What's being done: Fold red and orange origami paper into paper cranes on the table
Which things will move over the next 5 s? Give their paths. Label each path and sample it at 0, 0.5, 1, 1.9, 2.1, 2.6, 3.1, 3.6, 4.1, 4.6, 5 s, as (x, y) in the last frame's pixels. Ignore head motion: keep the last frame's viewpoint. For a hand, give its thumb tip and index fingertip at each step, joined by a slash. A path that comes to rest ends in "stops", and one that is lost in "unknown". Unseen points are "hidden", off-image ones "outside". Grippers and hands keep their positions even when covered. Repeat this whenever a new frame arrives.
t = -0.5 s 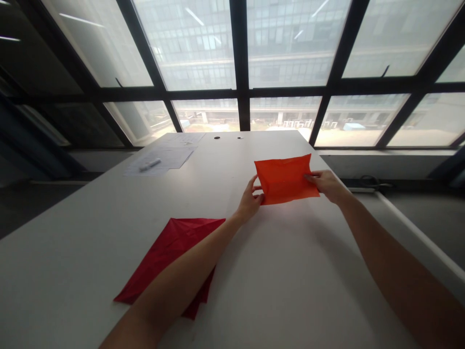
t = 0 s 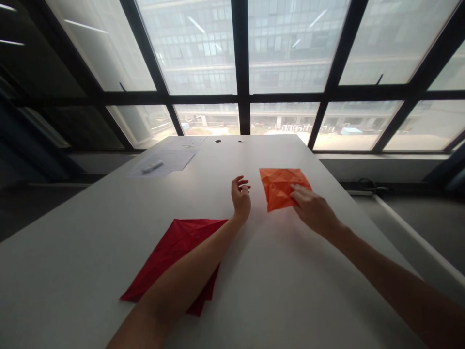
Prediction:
orange origami paper: (283, 187) (283, 224) (285, 223) (279, 219) (278, 220) (283, 220) stops
left hand: (245, 187)/(243, 178) (288, 227)/(290, 207) (288, 227)/(287, 206) (281, 217)/(281, 201) (280, 224)/(277, 204) (281, 224)/(277, 203) (275, 218)/(270, 199) (276, 218)/(276, 200) stops
right hand: (295, 201)/(287, 199) (290, 208)/(283, 200) (292, 201)/(292, 189) (281, 210)/(281, 198) (280, 210)/(280, 198) (291, 200)/(287, 188) (282, 213)/(282, 196) (282, 213)/(281, 197) (304, 195)/(305, 182) (281, 214)/(278, 199) (288, 205)/(284, 192)

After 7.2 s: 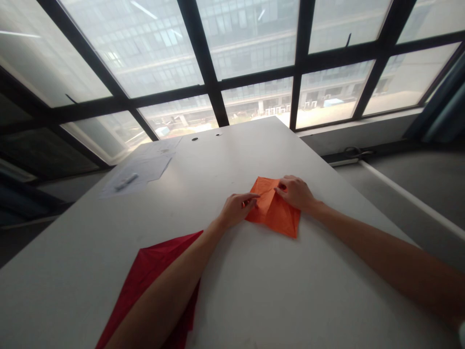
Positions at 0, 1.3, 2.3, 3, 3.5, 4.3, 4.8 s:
orange origami paper: (273, 204) (265, 202) stops
left hand: (254, 199)/(260, 199) (252, 199)/(254, 200) (251, 194)/(252, 196) (249, 192)/(249, 193) (251, 197)/(253, 192) (251, 197)/(256, 198) (253, 199)/(256, 196)
right hand: (278, 188)/(279, 189) (270, 202)/(265, 196) (274, 191)/(273, 194) (276, 191)/(271, 193) (275, 193)/(271, 194) (272, 203)/(262, 196) (275, 196)/(268, 200)

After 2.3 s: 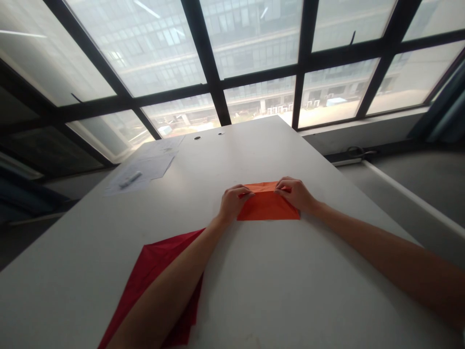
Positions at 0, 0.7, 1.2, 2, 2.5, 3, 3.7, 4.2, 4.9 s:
orange origami paper: (267, 199) (263, 197) (264, 198) (264, 203) (264, 200) (266, 196) (266, 178) (261, 181) (259, 184)
left hand: (253, 193)/(254, 195) (251, 191)/(251, 191) (253, 196)/(255, 191) (253, 195)/(258, 197) (254, 198)/(258, 195) (252, 193)/(257, 192) (251, 184)/(237, 175) (255, 186)/(243, 171) (256, 186)/(253, 180)
right hand: (276, 190)/(275, 193) (278, 190)/(273, 192) (277, 192)/(273, 193) (274, 202)/(264, 195) (277, 195)/(269, 199) (276, 189)/(272, 190) (280, 177)/(276, 183) (277, 181)/(272, 186) (273, 184)/(267, 185)

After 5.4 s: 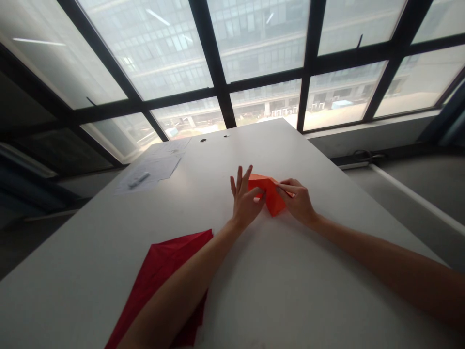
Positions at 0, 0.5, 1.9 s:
orange origami paper: (269, 191) (267, 193) (282, 200)
left hand: (264, 193)/(264, 195) (255, 190)/(257, 188) (266, 195)/(267, 194)
right hand: (278, 188)/(272, 185) (277, 189)/(276, 176) (283, 181)/(281, 178)

